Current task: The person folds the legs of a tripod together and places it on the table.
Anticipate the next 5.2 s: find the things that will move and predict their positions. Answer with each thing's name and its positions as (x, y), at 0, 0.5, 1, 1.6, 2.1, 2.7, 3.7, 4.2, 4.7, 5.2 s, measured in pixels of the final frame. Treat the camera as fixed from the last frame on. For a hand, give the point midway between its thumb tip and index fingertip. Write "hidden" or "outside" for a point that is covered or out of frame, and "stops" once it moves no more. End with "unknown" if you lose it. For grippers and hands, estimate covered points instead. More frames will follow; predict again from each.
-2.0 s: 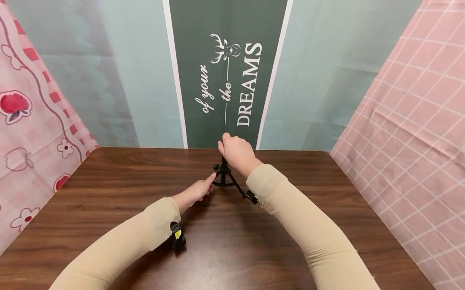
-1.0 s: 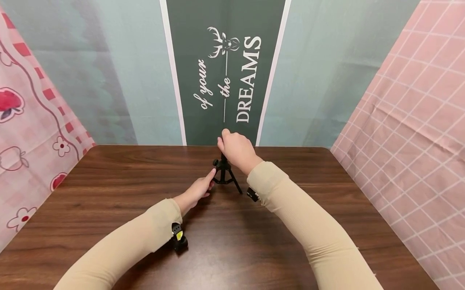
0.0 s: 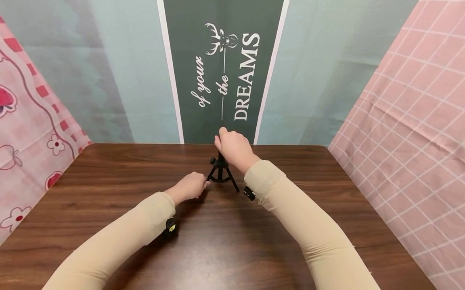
left hand: (210, 190) (211, 189) (214, 190) (216, 190) (218, 182) (217, 176) (219, 183) stops
right hand: (224, 140) (224, 139) (223, 140) (223, 141) (223, 136) (221, 133) (224, 141) (233, 182) (233, 184) (237, 165)

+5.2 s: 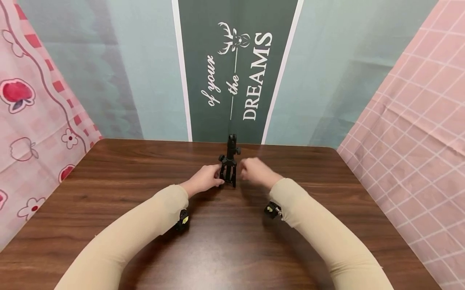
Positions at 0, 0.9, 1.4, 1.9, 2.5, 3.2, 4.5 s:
left hand: (226, 180) (220, 182) (216, 176) (211, 171) (209, 167) (210, 165) unknown
right hand: (245, 166) (236, 136) (240, 136) (248, 142) (253, 148) (257, 155) unknown

